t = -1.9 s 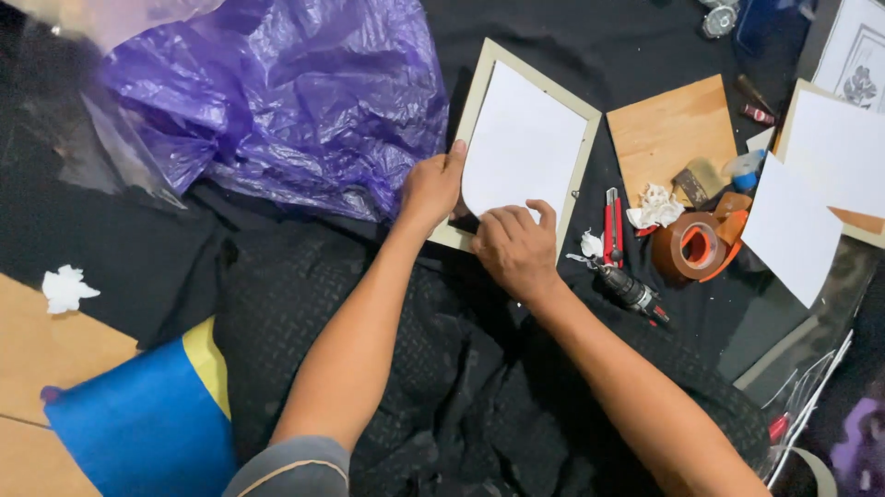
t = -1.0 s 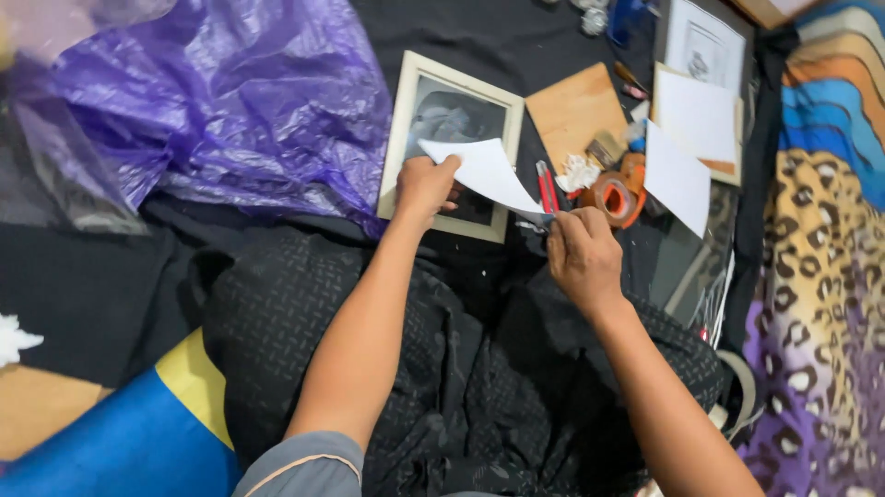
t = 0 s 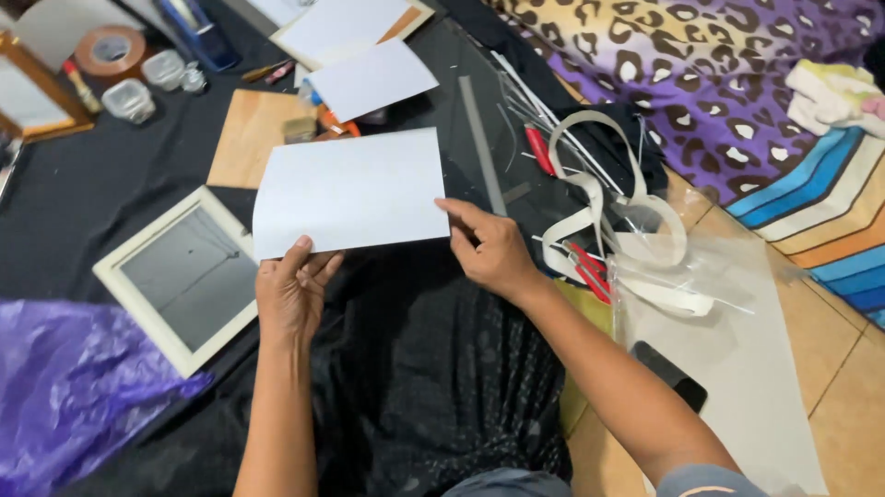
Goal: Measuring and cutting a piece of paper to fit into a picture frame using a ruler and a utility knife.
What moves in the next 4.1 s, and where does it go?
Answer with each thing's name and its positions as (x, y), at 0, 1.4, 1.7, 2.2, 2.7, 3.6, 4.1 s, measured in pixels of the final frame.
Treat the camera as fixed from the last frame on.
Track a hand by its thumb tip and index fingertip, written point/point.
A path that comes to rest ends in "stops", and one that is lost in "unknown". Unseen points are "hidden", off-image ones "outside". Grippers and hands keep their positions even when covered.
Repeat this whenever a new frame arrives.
white paper sheet: (351, 192) (421, 163) (427, 169) (431, 159) (423, 164) (419, 176) (420, 171)
metal ruler: (483, 145) (472, 157) (471, 151) (473, 156) (473, 156) (464, 145) (469, 140)
solid red utility knife: (539, 149) (539, 149) (539, 149) (539, 156) (512, 189) (492, 234) (494, 229)
left hand: (304, 238)/(297, 237) (402, 191)/(396, 203) (403, 204)/(403, 218) (447, 194)/(432, 196) (473, 189)/(466, 150) (459, 172)/(452, 140) (429, 224)/(457, 181)
right hand: (459, 230)/(437, 199) (483, 233)/(496, 217) (481, 224)/(493, 213) (536, 168)/(550, 153) (497, 189)/(517, 188) (482, 239)/(489, 206) (492, 232)/(495, 202)

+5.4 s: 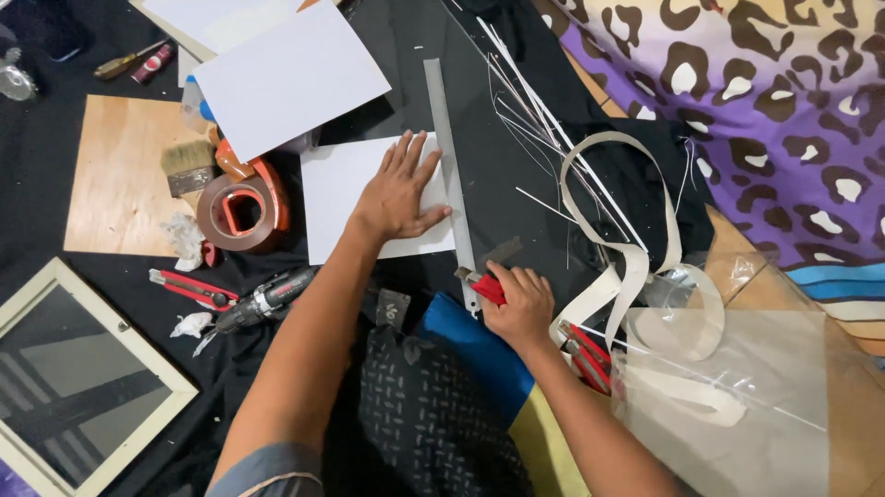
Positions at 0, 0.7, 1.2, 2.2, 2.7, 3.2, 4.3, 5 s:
metal ruler: (452, 184) (450, 163) stops
right hand: (486, 292)/(488, 263) (461, 297)/(473, 267) stops

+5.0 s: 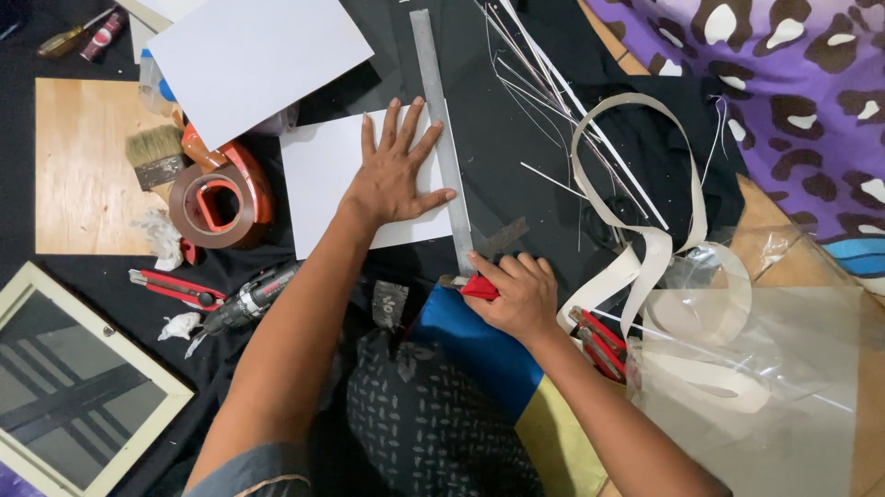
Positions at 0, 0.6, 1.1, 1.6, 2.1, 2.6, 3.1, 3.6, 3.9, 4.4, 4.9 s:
metal ruler: (444, 144) (443, 144) (442, 145) (442, 165) stops
solid red utility knife: (478, 287) (478, 289) (481, 283) (459, 132) (444, 129) (441, 140) (460, 226) (474, 279) (493, 222) (459, 196) (460, 214)
left hand: (456, 193)/(440, 126) (454, 193)/(437, 126) (455, 207)/(438, 127) (452, 211)/(436, 132) (449, 206)/(432, 134) (451, 218)/(434, 136) stops
right hand: (465, 288)/(471, 255) (465, 290)/(469, 255) (465, 285)/(472, 255) (456, 159)/(460, 110) (446, 148)/(444, 112) (449, 163)/(447, 124) (465, 255)/(463, 212) (480, 299)/(476, 260) (484, 245)/(498, 202) (459, 214)/(461, 176) (461, 232)/(460, 193)

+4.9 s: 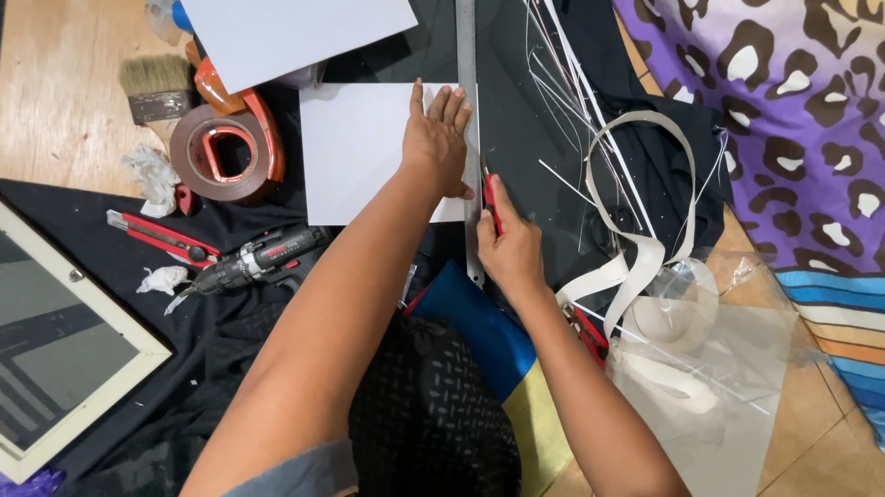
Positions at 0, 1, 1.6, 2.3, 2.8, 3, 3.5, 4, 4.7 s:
white paper sheet: (383, 152) (381, 151) (383, 148) (384, 145) (383, 144) (383, 141) (403, 140) (407, 135) (403, 151)
metal ruler: (470, 138) (471, 147) (474, 138) (478, 126) (478, 124) (478, 123) (285, 120) stops
solid red utility knife: (491, 200) (489, 236) (531, 172) (567, 131) (492, 91) (508, 106) (567, 118) (538, 93) (538, 93)
left hand: (472, 198)/(463, 106) (471, 196)/(461, 107) (475, 197)/(464, 98) (474, 189)/(466, 93) (476, 181)/(469, 96) (477, 182)/(467, 94) (480, 212)/(467, 137) (365, 171)/(305, 146) (348, 162)/(339, 154)
right hand: (489, 219)/(495, 179) (490, 261)/(497, 221) (488, 195)/(539, 151) (539, 149)/(593, 107) (495, 112)/(500, 80) (491, 127)/(524, 91) (541, 133)/(571, 113) (487, 227)/(507, 194) (472, 213)/(490, 170)

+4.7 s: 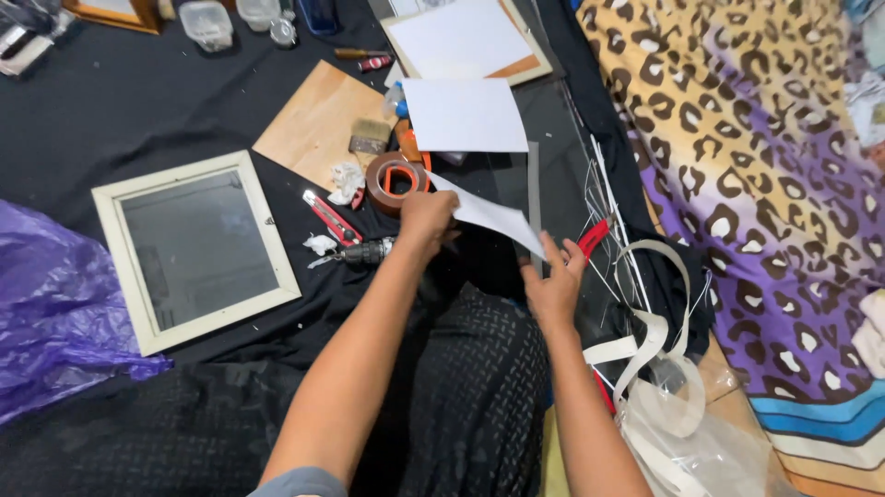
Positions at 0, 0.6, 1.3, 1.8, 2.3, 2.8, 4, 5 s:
white paper sheet: (484, 214) (339, 210) (35, 207) (111, 232) (179, 246) (176, 226) (166, 220) (201, 228)
cream picture frame: (198, 250) (198, 250) (198, 250) (198, 250) (198, 250) (198, 250) (170, 222) (216, 237)
left hand: (455, 203)/(443, 203) (266, 194)/(281, 187) outside outside (102, 259)/(97, 254) (100, 239)/(99, 233) (207, 288)/(143, 215) (168, 264)/(119, 263)
right hand: (523, 263)/(544, 234) (405, 242)/(406, 201) (96, 117)/(96, 94) (222, 223)/(227, 211) (255, 258)/(270, 246) (251, 240)/(265, 232) (243, 260)/(262, 212) (293, 183)/(308, 158)

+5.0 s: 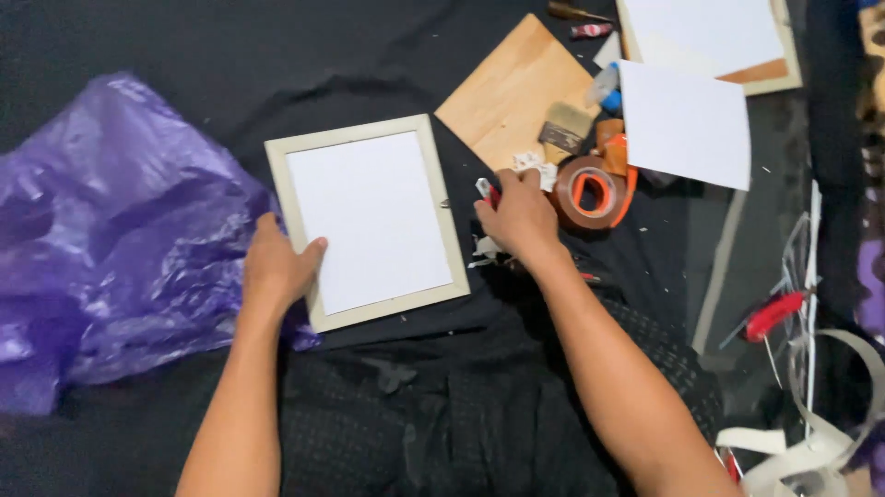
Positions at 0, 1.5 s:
plywood board: (514, 97) (529, 70)
left hand: (322, 244)/(271, 222) (282, 208)/(255, 209)
right hand: (481, 207)/(500, 180) (512, 135)/(517, 127)

